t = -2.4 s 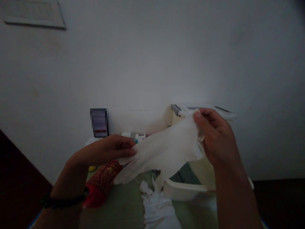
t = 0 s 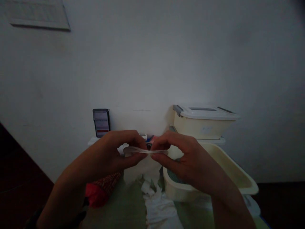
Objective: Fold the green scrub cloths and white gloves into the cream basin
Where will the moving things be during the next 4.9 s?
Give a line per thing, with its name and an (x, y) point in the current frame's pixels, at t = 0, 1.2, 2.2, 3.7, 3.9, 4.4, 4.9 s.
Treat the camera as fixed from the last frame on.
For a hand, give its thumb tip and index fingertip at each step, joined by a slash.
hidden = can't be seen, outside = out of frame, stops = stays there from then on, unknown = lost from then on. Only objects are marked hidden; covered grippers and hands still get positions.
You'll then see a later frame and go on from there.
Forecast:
white disposable glove: (143, 169) (137, 169) (137, 168) (134, 146) (134, 143) (133, 141) (133, 140)
left hand: (144, 155)/(141, 155) (143, 144)/(143, 142) (139, 128)/(134, 130) (111, 113)/(106, 116) (110, 112)/(106, 116) (110, 113)/(106, 117) (107, 113)/(104, 116)
right hand: (153, 156)/(152, 152) (144, 151)/(153, 160) (142, 152)/(151, 161) (162, 153)/(164, 146) (164, 150)/(167, 147) (165, 146)/(169, 145) (165, 147)/(163, 145)

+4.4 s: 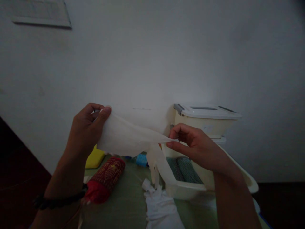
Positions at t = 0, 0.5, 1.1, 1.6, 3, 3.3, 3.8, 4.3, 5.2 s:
white disposable glove: (134, 139) (134, 138) (135, 134) (135, 134) (140, 154) (144, 152) (138, 155) (141, 151) (141, 151)
left hand: (112, 111)/(108, 114) (109, 110)/(106, 114) (107, 109)/(103, 111) (107, 109)/(103, 112) (138, 139)/(134, 132) (145, 144)/(141, 136) (134, 142)/(128, 138) (136, 131)/(131, 130) (132, 122)/(128, 119)
right hand: (167, 144)/(171, 142) (166, 144)/(164, 143) (169, 139)/(168, 138) (170, 138)/(166, 138) (157, 143)/(160, 138) (156, 139)/(158, 131) (159, 141)/(161, 140) (158, 138)/(163, 140) (163, 133)/(168, 131)

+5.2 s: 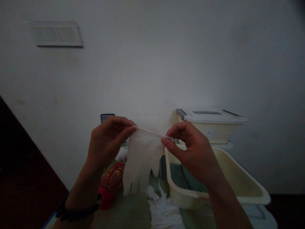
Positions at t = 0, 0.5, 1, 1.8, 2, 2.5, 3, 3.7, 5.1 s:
white disposable glove: (143, 158) (149, 166) (144, 161) (142, 162) (141, 161) (141, 161) (142, 162) (140, 160) (155, 167)
left hand: (134, 130)/(131, 127) (148, 143)/(148, 139) (140, 132)/(135, 130) (135, 132)/(130, 131) (135, 132)/(131, 131) (135, 131)/(133, 131) (136, 135)/(134, 132) (133, 131)/(133, 130) (153, 151)/(151, 144)
right hand: (164, 140)/(169, 137) (153, 147)/(153, 147) (164, 141)/(171, 140) (163, 141)/(169, 143) (163, 141)/(168, 143) (160, 142)/(168, 143) (162, 141)/(169, 144) (163, 138)/(161, 136) (157, 143)/(158, 145)

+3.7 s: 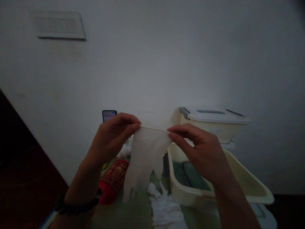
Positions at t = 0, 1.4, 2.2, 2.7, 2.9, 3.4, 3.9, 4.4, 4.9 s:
white disposable glove: (145, 157) (161, 164) (154, 158) (157, 158) (154, 158) (159, 165) (153, 166) (151, 166) (154, 169)
left hand: (138, 127)/(139, 126) (158, 148)/(156, 141) (150, 127)/(148, 131) (150, 125)/(146, 123) (151, 126)/(144, 122) (147, 129)/(142, 126) (138, 140)/(138, 138) (138, 142)/(136, 143) (151, 148)/(153, 147)
right hand: (169, 135)/(167, 134) (164, 140)/(164, 142) (171, 133)/(176, 134) (174, 132)/(182, 132) (169, 139)/(181, 142) (177, 135)/(180, 128) (169, 144)/(175, 147) (170, 142)/(174, 149) (165, 146)/(169, 144)

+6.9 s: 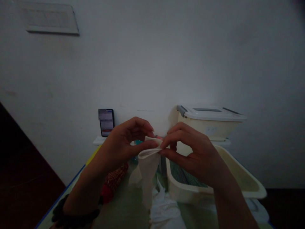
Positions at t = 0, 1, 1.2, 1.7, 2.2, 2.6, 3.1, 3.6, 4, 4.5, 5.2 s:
left hand: (157, 145)/(152, 135) (148, 146)/(149, 144) (148, 145)/(148, 146) (148, 146)/(148, 143) (153, 152)/(153, 146) (150, 145)/(148, 145) (150, 143)/(150, 140) (148, 142)/(151, 140) (150, 143)/(149, 141) (152, 145)/(153, 143) (153, 137)/(155, 135)
right hand: (161, 152)/(162, 151) (162, 153)/(165, 155) (161, 150)/(161, 152) (162, 144)/(161, 144) (161, 143)/(161, 144) (159, 146)/(158, 146) (163, 143)/(167, 141) (161, 147)/(162, 139) (160, 143)/(161, 142) (154, 147)/(155, 142) (155, 140)/(158, 139)

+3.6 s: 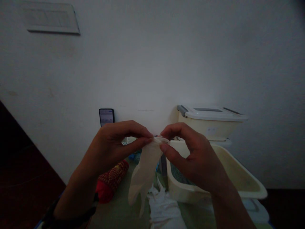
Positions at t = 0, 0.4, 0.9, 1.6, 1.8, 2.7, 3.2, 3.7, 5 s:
white disposable glove: (145, 170) (145, 172) (146, 175) (148, 170) (153, 164) (158, 166) (156, 147) (164, 142) (161, 142)
left hand: (148, 142)/(151, 140) (149, 142)/(149, 141) (152, 144)/(153, 143) (153, 137)/(155, 135) (159, 137)/(158, 131) (174, 155)/(165, 140) (155, 157)/(150, 158) (157, 146)/(154, 147) (144, 150)/(141, 154)
right hand: (161, 146)/(162, 139) (159, 143)/(161, 142) (154, 146)/(155, 142) (155, 140)/(158, 139) (162, 136)/(166, 136) (172, 128)/(179, 129) (183, 121)/(188, 122) (193, 126)/(191, 120) (192, 120)/(190, 115)

